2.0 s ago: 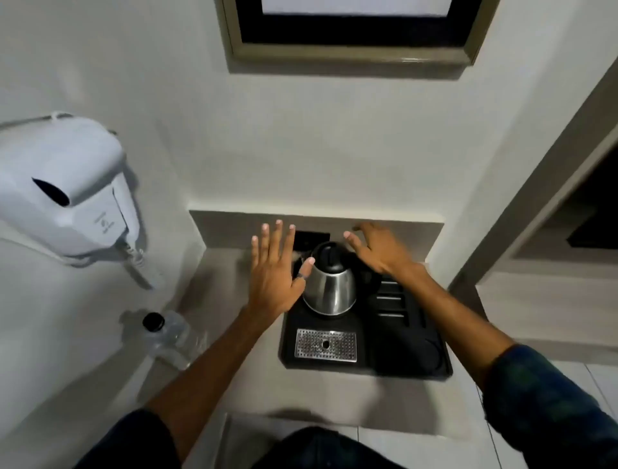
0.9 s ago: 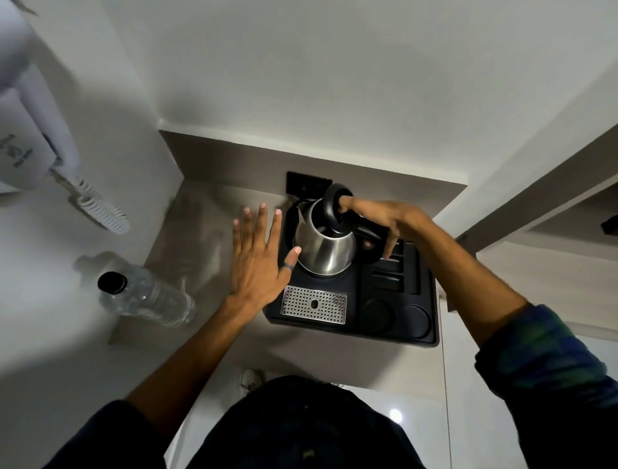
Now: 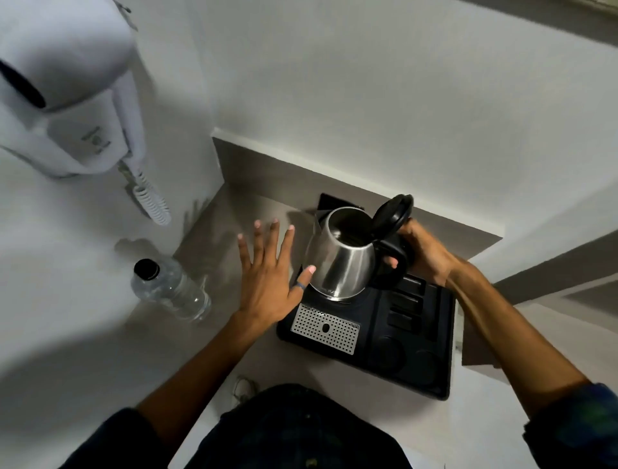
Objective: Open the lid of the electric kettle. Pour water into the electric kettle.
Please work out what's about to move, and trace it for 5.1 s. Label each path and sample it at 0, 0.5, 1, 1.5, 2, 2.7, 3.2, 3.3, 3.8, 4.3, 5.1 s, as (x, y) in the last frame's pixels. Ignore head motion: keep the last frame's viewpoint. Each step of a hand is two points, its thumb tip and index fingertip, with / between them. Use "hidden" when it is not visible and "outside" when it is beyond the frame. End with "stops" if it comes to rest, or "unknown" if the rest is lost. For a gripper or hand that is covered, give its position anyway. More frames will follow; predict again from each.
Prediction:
stainless steel electric kettle: (345, 255) (256, 237) (252, 263) (238, 270) (237, 267) (231, 269) (228, 270) (229, 270) (234, 269) stops
clear plastic water bottle: (173, 290) (173, 290) (173, 290) (173, 290) (173, 290) (173, 290) (172, 277) (177, 280) (176, 292) (171, 291) (164, 290)
small black bottle cap: (147, 269) (147, 269) (147, 269) (150, 266) (223, 300) (232, 324) stops
left hand: (308, 265)/(286, 226) (248, 270)/(214, 234) (252, 278)/(223, 242) (154, 275)/(137, 256) (229, 303)/(220, 289) (220, 330)/(177, 322) (204, 292)/(165, 263) (204, 300)/(174, 262) (200, 313)/(185, 261) (192, 316)/(180, 264) (187, 315)/(176, 265)
right hand: (394, 220)/(378, 247) (296, 203)/(292, 233) (281, 227)/(284, 246) (269, 231)/(275, 257) (274, 235)/(266, 251) (267, 235)/(269, 252) stops

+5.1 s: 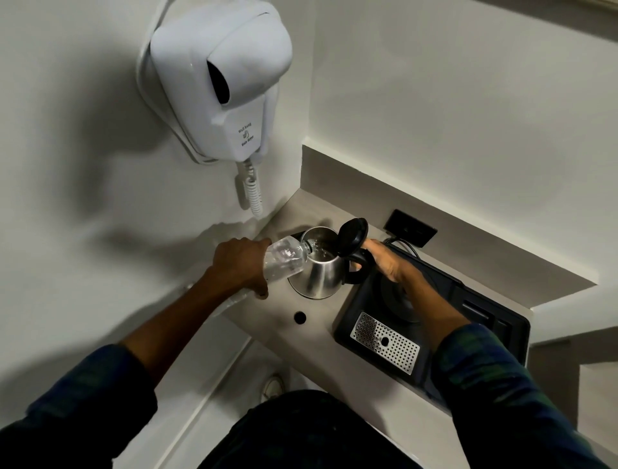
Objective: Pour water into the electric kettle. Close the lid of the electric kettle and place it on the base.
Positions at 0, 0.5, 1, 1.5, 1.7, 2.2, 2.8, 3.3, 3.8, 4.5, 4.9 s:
stainless steel electric kettle: (320, 264) (320, 265) (319, 264) (317, 264) (316, 264) (317, 263) (317, 265) (319, 262) (316, 265) (331, 253) (410, 246)
clear plastic water bottle: (259, 272) (262, 274) (263, 280) (269, 262) (261, 261) (254, 268) stops
small black bottle cap: (299, 317) (299, 317) (299, 317) (299, 317) (299, 317) (299, 317) (301, 319) (308, 287) (247, 241) stops
left hand: (269, 299)/(264, 253) (272, 302)/(266, 253) (276, 305)/(266, 254) (287, 283)/(263, 248) (283, 276)/(249, 250) (283, 293)/(246, 281) (300, 326)/(303, 302) (312, 292)/(310, 275) (256, 246)/(244, 233) (339, 274)/(318, 226) (374, 255)/(355, 204)
right hand: (351, 236)/(343, 259) (352, 236)/(341, 257) (351, 238)/(341, 256) (352, 239)/(344, 259) (349, 237)/(339, 256) (315, 242)/(339, 254) (315, 244)/(335, 250) (330, 254)/(342, 253) (333, 268)/(343, 252) (363, 267)/(356, 251) (454, 271)/(454, 254)

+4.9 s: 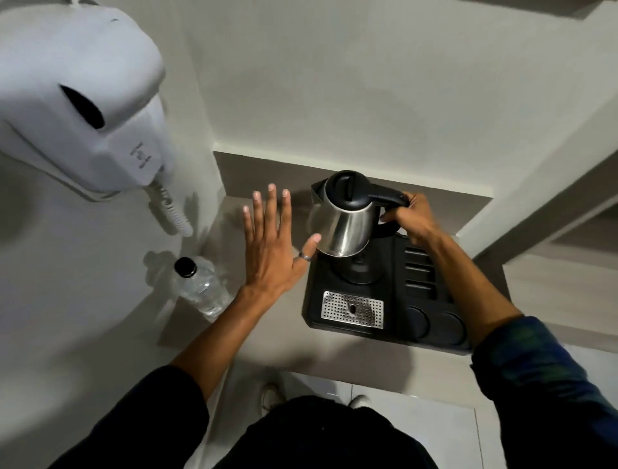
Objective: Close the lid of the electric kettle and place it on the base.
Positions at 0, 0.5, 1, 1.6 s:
stainless steel electric kettle: (345, 216) (367, 237) (364, 242) (368, 245)
left hand: (314, 235)/(281, 193) (327, 252)/(300, 214) (326, 248)/(302, 210) (336, 251)/(312, 215)
right hand: (387, 225)/(383, 210) (410, 249)/(403, 233) (409, 243)/(404, 234) (409, 249)/(401, 236)

